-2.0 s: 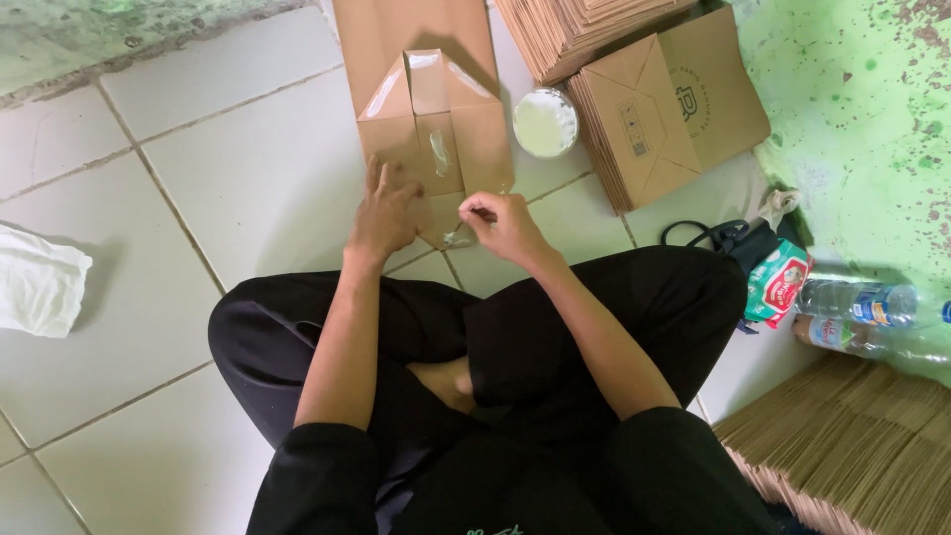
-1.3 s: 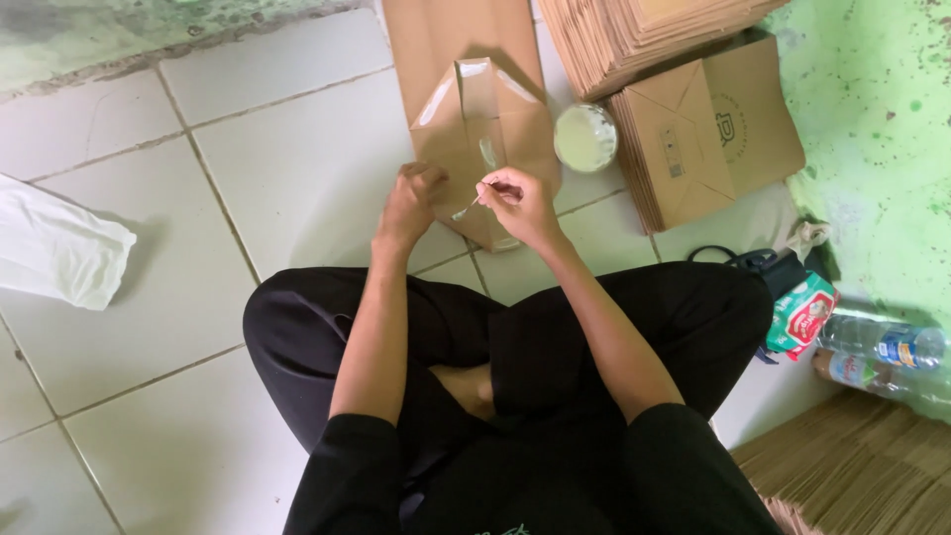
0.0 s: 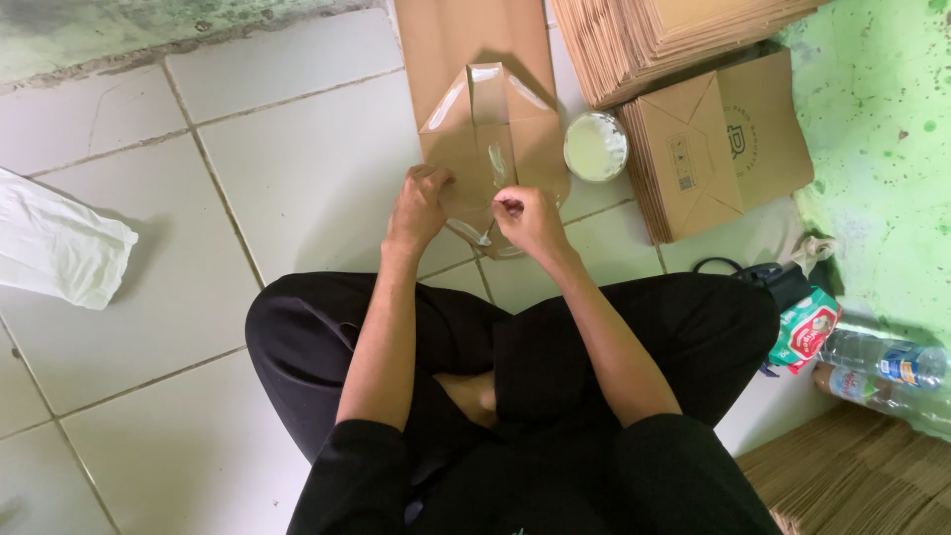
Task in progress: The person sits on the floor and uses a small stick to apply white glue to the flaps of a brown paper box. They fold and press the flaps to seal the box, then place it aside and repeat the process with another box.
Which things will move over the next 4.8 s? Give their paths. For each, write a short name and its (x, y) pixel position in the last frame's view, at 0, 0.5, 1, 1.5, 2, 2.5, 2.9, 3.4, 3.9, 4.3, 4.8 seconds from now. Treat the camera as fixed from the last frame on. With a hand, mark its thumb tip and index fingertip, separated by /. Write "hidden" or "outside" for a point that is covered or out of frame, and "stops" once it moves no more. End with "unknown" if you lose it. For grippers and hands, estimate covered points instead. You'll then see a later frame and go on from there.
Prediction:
small glue stick: (492, 224) (478, 216) (513, 229) (522, 231) (581, 194) (584, 188) (573, 192) (569, 196) (550, 220) (523, 239) (531, 233)
left hand: (426, 190)/(452, 184) (431, 189)/(452, 184) (429, 190)/(452, 182) (432, 190)/(454, 182) (473, 200)/(469, 180) (524, 253)/(521, 217) (535, 262)/(521, 214) (501, 277)/(521, 212) (493, 272)/(524, 212) stops
right hand: (491, 206)/(491, 206) (483, 197)/(485, 193) (518, 207)/(519, 206) (521, 209)/(522, 213) (594, 181)/(596, 175) (594, 174)/(595, 167) (581, 178)/(580, 175) (579, 183)/(579, 178) (557, 209)/(555, 201) (525, 226)/(525, 222) (535, 220)/(534, 215)

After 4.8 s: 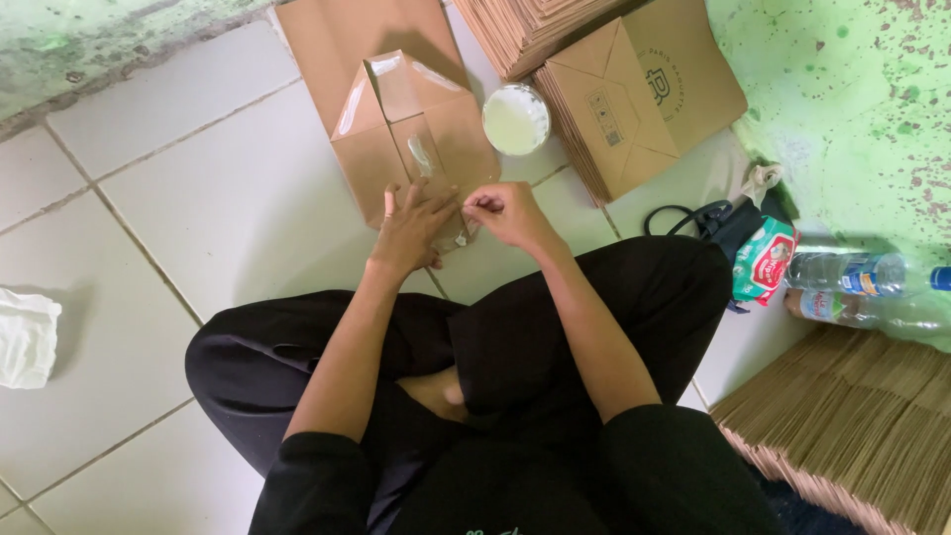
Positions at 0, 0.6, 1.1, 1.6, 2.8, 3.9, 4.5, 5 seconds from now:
brown paper bag: (392, 104) (392, 105) (395, 106) (392, 110) (394, 143) stops
small glue stick: (465, 226) (451, 229) (534, 130) (549, 146) stops
left hand: (438, 270)/(458, 204) (435, 275)/(457, 203) (432, 285)/(457, 189) (370, 166)/(337, 132) (355, 207)/(364, 197) (358, 178)/(352, 179) (376, 205)/(342, 173) (379, 213)/(346, 170)
right hand: (467, 211)/(464, 206) (455, 217)/(451, 212) (565, 110)/(562, 114) (562, 126)/(582, 110) (422, 195)/(405, 172) (453, 148)/(445, 145) (433, 192)/(410, 194) (388, 188)/(393, 180)

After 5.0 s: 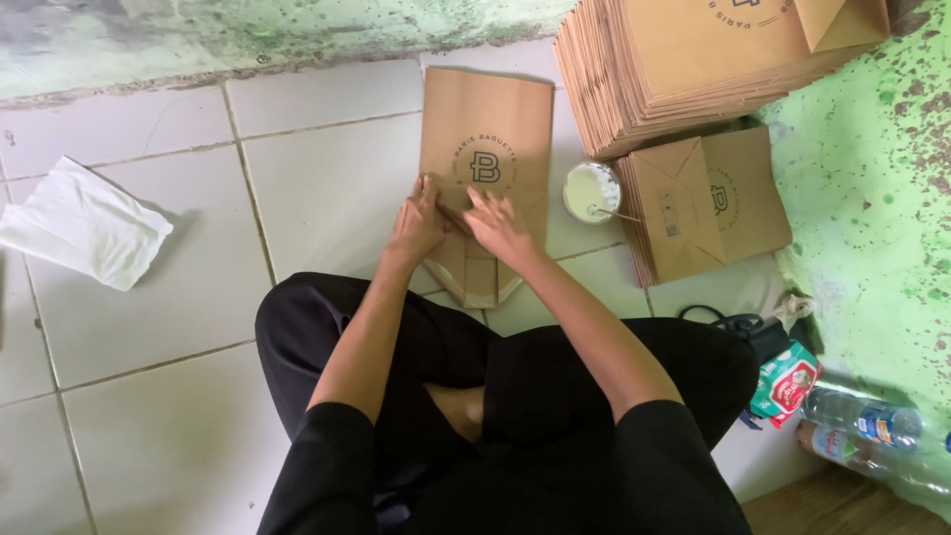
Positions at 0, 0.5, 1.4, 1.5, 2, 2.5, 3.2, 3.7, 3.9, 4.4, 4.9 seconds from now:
left hand: (450, 231)/(435, 188) (445, 227)/(444, 208) (434, 306)/(459, 224) (429, 288)/(456, 215) (434, 244)/(451, 235) (416, 263)/(449, 216) (422, 233)/(442, 219) (427, 252)/(442, 225) (450, 242)/(451, 213) (449, 241)/(460, 225) (480, 252)/(481, 225)
right hand: (461, 214)/(466, 209) (484, 244)/(483, 251) (515, 296)/(516, 262) (521, 276)/(516, 256) (498, 254)/(495, 241) (452, 259)/(465, 236) (425, 241)/(464, 215) (463, 215)/(466, 200) (472, 209)/(470, 209) (516, 247)/(496, 221) (513, 249)/(488, 225)

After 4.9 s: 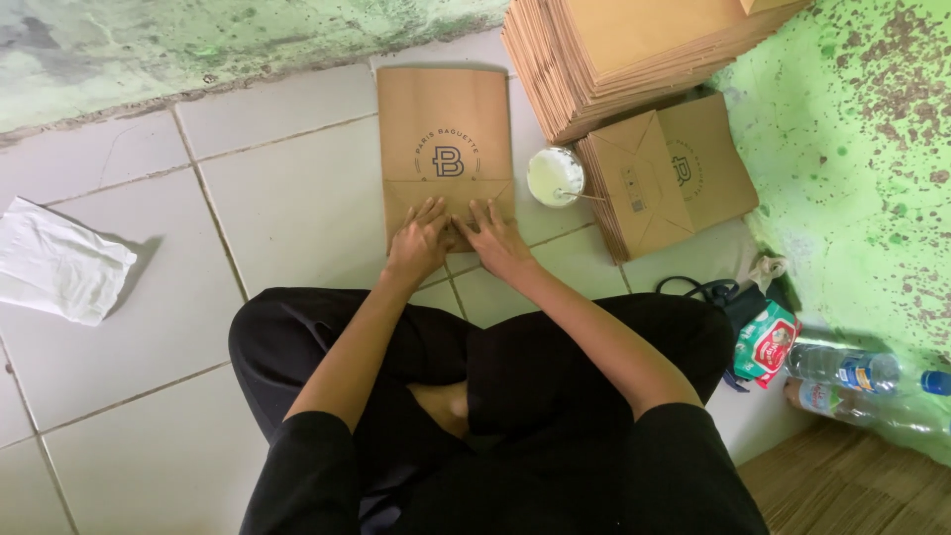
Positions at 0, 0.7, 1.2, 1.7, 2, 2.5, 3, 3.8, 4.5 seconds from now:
brown paper bag: (447, 159) (446, 161) (446, 158) (448, 159) (447, 158) (452, 154) (452, 155) (631, 62) outside
left hand: (451, 245)/(449, 219) (478, 252)/(449, 212) (481, 244)/(471, 209) (476, 247)/(470, 208) (479, 246)/(463, 207) (467, 240)/(466, 207) (462, 247)/(455, 220) (508, 253)/(510, 249) (651, 221)/(643, 194)
right hand: (483, 239)/(455, 217) (516, 265)/(497, 247) (519, 272)/(505, 248) (497, 269)/(494, 240) (492, 256)/(484, 237) (481, 255)/(473, 225) (489, 241)/(496, 225) (604, 202)/(642, 187) (829, 209)/(934, 215)

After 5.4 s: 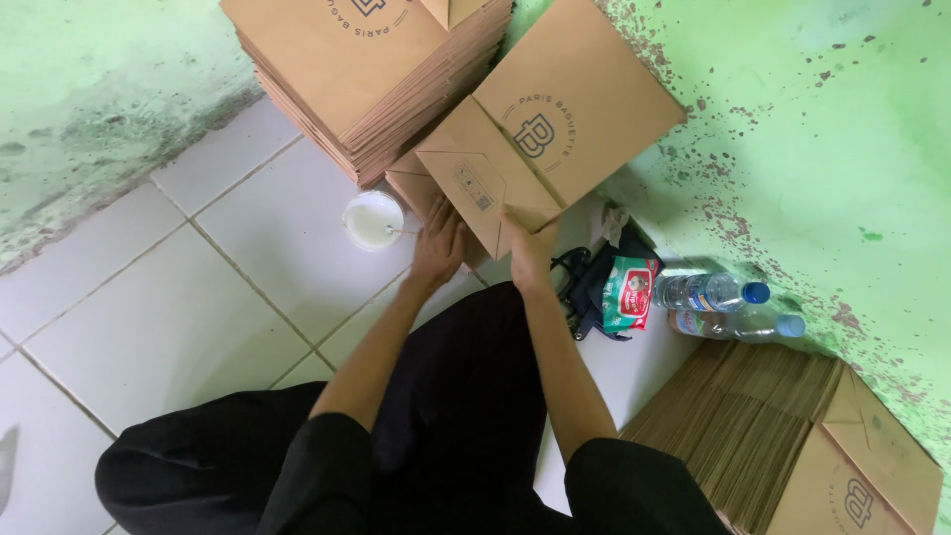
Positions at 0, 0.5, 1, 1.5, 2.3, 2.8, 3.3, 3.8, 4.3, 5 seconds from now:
brown paper bag: (547, 126) (488, 175) stops
brown paper bag: (357, 30) (357, 30) (357, 30) (357, 30) (235, 194) (126, 318) (215, 294) (198, 320) (210, 306) (205, 314)
left hand: (465, 222)/(465, 202) (467, 234)/(425, 216) (470, 240)/(425, 221) (409, 303)/(406, 290) (299, 229)/(309, 234) (137, 324)/(145, 304) (258, 329)/(260, 336) (285, 370)/(248, 309) (286, 330)/(248, 303) (232, 339)/(215, 309)
right hand: (494, 206)/(545, 191) (507, 218)/(544, 219) (502, 216)/(534, 197) (438, 103)/(443, 74) (327, 233)/(323, 217) (307, 321)/(294, 312) (326, 302)/(324, 299) (300, 330)/(283, 271) (290, 316)/(289, 255) (313, 316)/(303, 252)

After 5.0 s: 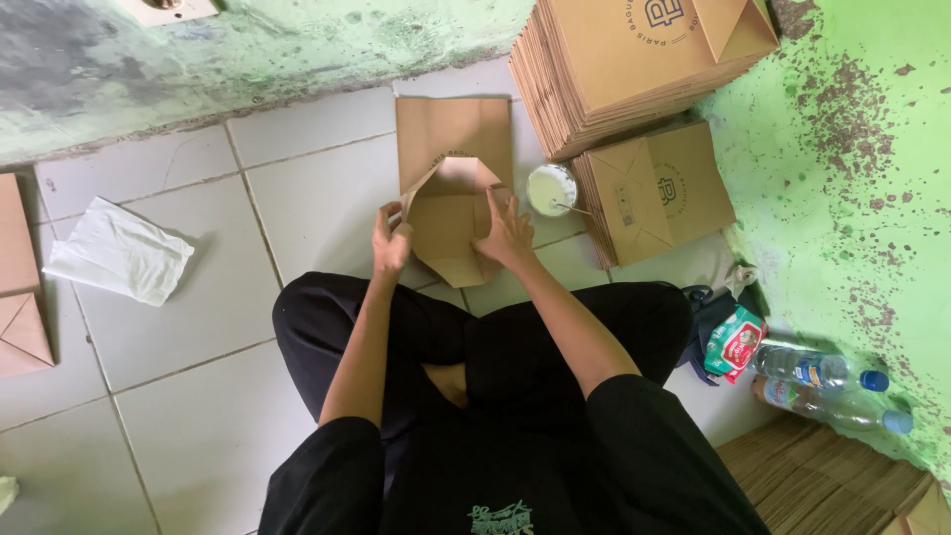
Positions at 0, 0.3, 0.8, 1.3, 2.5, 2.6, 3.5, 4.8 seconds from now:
small glue stick: (574, 208) (574, 208) (572, 211) (570, 214) (573, 190) (572, 190) (575, 186) (433, 212)
left hand: (408, 231)/(401, 202) (436, 235)/(419, 208) (383, 234)/(395, 218) (432, 243)/(441, 237) (491, 271)/(467, 256) (492, 271)/(467, 256) (501, 269)/(470, 257) (498, 284)/(461, 259)
right hand: (474, 241)/(489, 187) (482, 234)/(485, 181) (541, 227)/(528, 221) (577, 217)/(588, 207) (576, 180)/(580, 183) (574, 180)/(580, 186) (578, 183)/(579, 179) (432, 210)/(427, 206)

